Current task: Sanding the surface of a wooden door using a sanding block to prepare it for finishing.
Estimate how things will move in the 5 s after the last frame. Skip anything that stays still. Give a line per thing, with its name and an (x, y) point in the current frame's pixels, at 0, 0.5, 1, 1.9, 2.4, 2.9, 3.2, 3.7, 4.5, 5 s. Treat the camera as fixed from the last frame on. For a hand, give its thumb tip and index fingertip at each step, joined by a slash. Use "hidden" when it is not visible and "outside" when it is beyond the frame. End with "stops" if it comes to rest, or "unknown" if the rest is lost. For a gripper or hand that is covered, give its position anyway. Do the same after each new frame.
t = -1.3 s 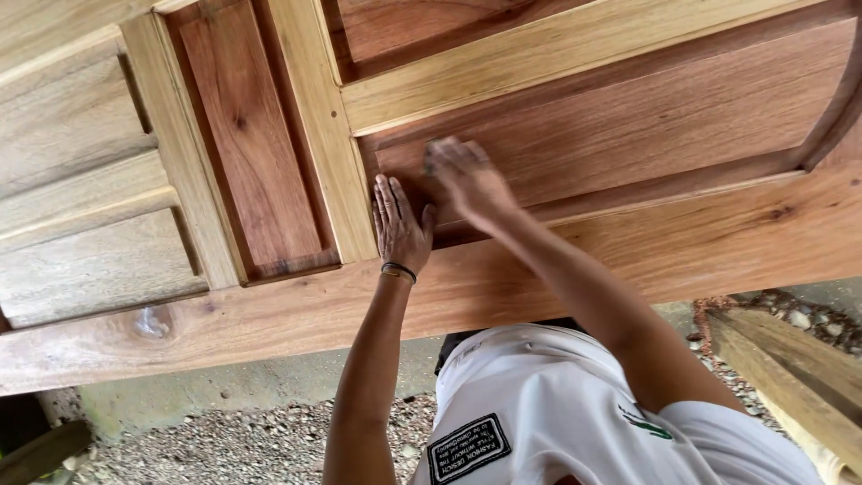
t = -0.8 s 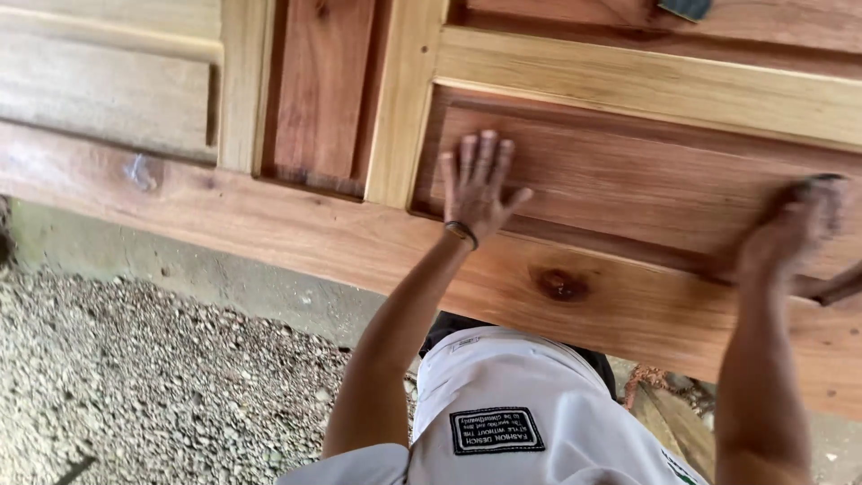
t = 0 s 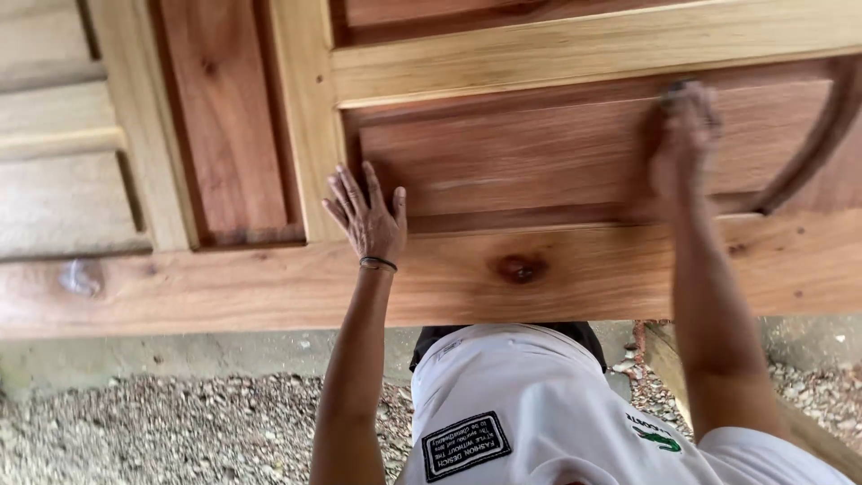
small dark sanding block: (677, 96) (487, 190) (641, 171) (370, 141) (404, 150) (732, 103) (560, 126) (356, 190) (348, 189) (349, 204)
left hand: (400, 188)/(365, 163) (463, 155)/(434, 120) (574, 154)/(554, 111) (400, 212)/(373, 182) (389, 222)/(381, 189) (411, 160)/(377, 138) (388, 200)/(367, 178) (293, 228)/(259, 214) (288, 228)/(258, 211) (285, 226)/(257, 211)
right hand: (678, 107)/(685, 108) (502, 213)/(490, 192) (657, 201)/(667, 164) (389, 164)/(365, 146) (416, 165)/(403, 147) (719, 126)/(717, 101) (577, 152)/(574, 125) (368, 211)/(352, 189) (352, 212)/(335, 181) (353, 223)/(347, 202)

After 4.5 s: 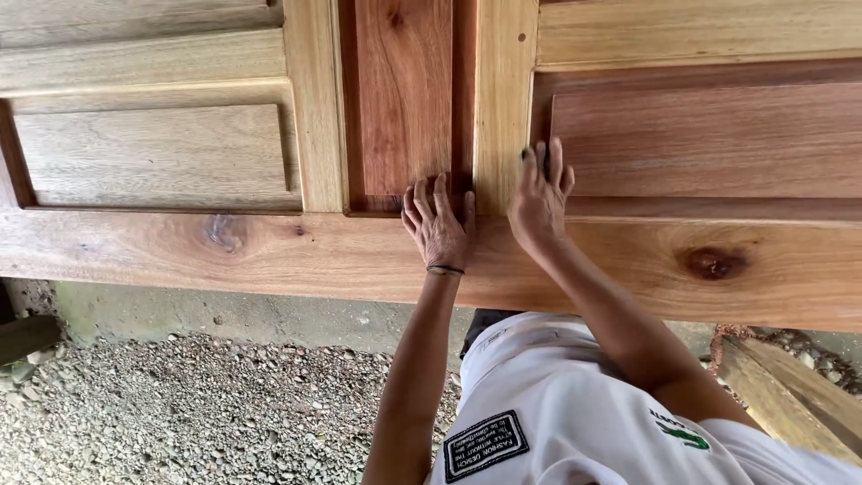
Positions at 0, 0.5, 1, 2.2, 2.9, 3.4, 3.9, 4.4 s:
small dark sanding block: (536, 159) (532, 176) (515, 101) (502, 214) (475, 164) (463, 175) (471, 175) (473, 162)
left hand: (470, 196)/(441, 175) (469, 194)/(442, 175) (472, 203)/(444, 177) (452, 197)/(434, 172) (350, 95)/(316, 76) (345, 92)/(316, 74) (343, 90)/(312, 71) (337, 89)/(310, 71)
right hand: (532, 185)/(526, 149) (533, 197)/(530, 173) (528, 145)/(515, 105) (507, 229)/(489, 206) (486, 185)/(467, 160) (480, 194)/(457, 172) (486, 198)/(464, 171) (484, 180)/(465, 154)

